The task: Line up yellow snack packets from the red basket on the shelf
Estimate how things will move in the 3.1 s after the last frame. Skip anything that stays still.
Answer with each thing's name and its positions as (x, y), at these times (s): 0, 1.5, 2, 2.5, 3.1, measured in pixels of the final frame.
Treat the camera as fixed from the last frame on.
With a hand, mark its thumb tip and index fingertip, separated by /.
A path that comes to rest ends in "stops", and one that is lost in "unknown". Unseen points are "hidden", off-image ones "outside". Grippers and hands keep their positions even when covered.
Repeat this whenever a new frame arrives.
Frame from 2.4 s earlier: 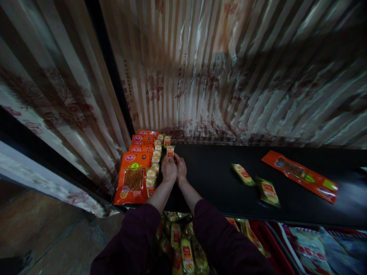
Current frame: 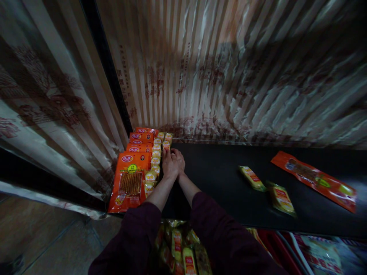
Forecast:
left hand: (183, 156)/(182, 148) (171, 155)/(173, 151) (171, 156)/(174, 152) (178, 176)/(180, 170) (190, 245)/(195, 229)

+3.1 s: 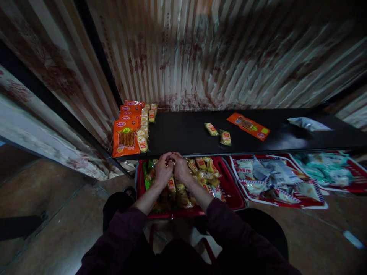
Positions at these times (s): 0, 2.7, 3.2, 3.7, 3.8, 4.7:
yellow snack packet with red label: (171, 185) (169, 180) (167, 176) (166, 176) (166, 176) (169, 172)
left hand: (170, 162)/(173, 155) (170, 177)/(169, 173) (161, 170)/(161, 169) (162, 168)/(160, 165) (162, 168)/(161, 165) (166, 171)/(162, 166)

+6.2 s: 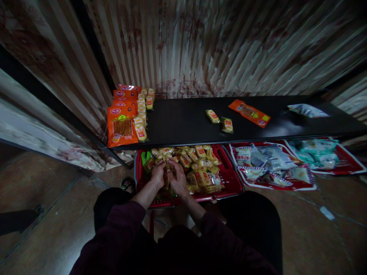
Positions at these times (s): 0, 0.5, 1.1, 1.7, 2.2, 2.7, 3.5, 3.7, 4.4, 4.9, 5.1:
yellow snack packet with red label: (169, 165) (168, 165) (168, 163) (169, 162) (172, 161) (173, 162) (174, 158) (173, 153) (166, 134) (161, 121) (160, 117)
left hand: (168, 161)/(166, 160) (166, 162)/(165, 160) (166, 162)/(165, 159) (168, 160)/(165, 160) (171, 165)/(169, 160) (171, 166)/(169, 161) (172, 164)/(170, 158) (171, 161)/(169, 153) (162, 141)/(163, 135) (158, 128)/(158, 122) (158, 122)/(158, 117)
right hand: (170, 171)/(168, 162) (172, 170)/(169, 162) (169, 170)/(169, 161) (167, 169)/(170, 161) (174, 170)/(174, 158) (175, 170)/(174, 160) (177, 166)/(175, 158) (175, 162)/(174, 154) (169, 142)/(168, 135) (164, 129)/(162, 123) (164, 125)/(162, 119)

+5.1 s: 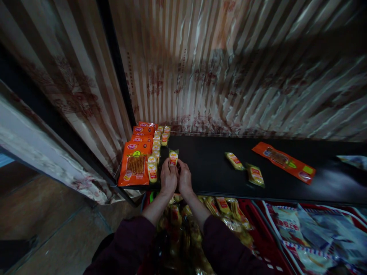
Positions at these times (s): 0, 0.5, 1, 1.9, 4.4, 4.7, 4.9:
yellow snack packet with red label: (173, 158) (170, 150) (168, 146) (166, 142) stops
left hand: (171, 164)/(170, 158) (169, 154)/(169, 149) (169, 151)/(167, 145) (172, 149)/(175, 143) (175, 148)/(178, 142) (173, 146)/(176, 139) (171, 147)/(173, 140)
right hand: (176, 167)/(175, 159) (173, 158)/(171, 152) (171, 153)/(168, 147) (168, 150)/(167, 145) (168, 147)/(168, 145) stops

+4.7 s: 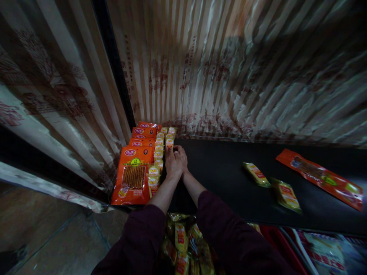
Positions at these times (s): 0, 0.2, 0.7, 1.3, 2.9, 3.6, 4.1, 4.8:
yellow snack packet with red label: (181, 237) (181, 237) (181, 237) (181, 237) hidden hidden (181, 238) (188, 238)
left hand: (179, 153)/(182, 144) (177, 154)/(179, 146) (178, 156)/(179, 149) (181, 170)/(183, 165) (181, 244)/(185, 239) (178, 240)/(180, 234) (180, 239)/(180, 231) (181, 242)/(181, 232)
right hand: (173, 154)/(172, 150) (174, 154)/(172, 150) (174, 155)/(173, 150) (181, 170)/(177, 163) (188, 247)/(179, 233) (185, 250)/(179, 234) unknown

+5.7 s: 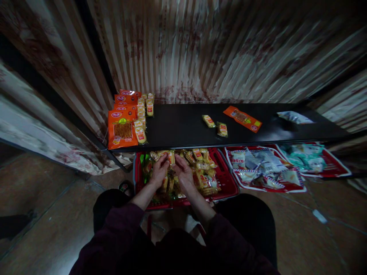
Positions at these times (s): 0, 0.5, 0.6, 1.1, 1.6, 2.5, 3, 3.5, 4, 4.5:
yellow snack packet with red label: (171, 158) (171, 156) (171, 155) (168, 154) (167, 151) (162, 142) (164, 141) (165, 142) (164, 140) (162, 137)
left hand: (169, 162)/(169, 154) (170, 160)/(169, 155) (170, 159)/(169, 155) (168, 158)/(167, 154) (166, 155)/(165, 151) (162, 146)/(160, 143) (161, 146)/(160, 141) (164, 149)/(162, 142) (164, 148)/(161, 140) (163, 145)/(158, 138)
right hand: (173, 164)/(173, 155) (175, 163)/(171, 154) (175, 163)/(171, 154) (175, 163)/(170, 153) (173, 160)/(168, 149) (162, 153)/(164, 140) (163, 150)/(164, 140) (168, 148)/(170, 138) (164, 146)/(167, 137) (165, 142)/(165, 135)

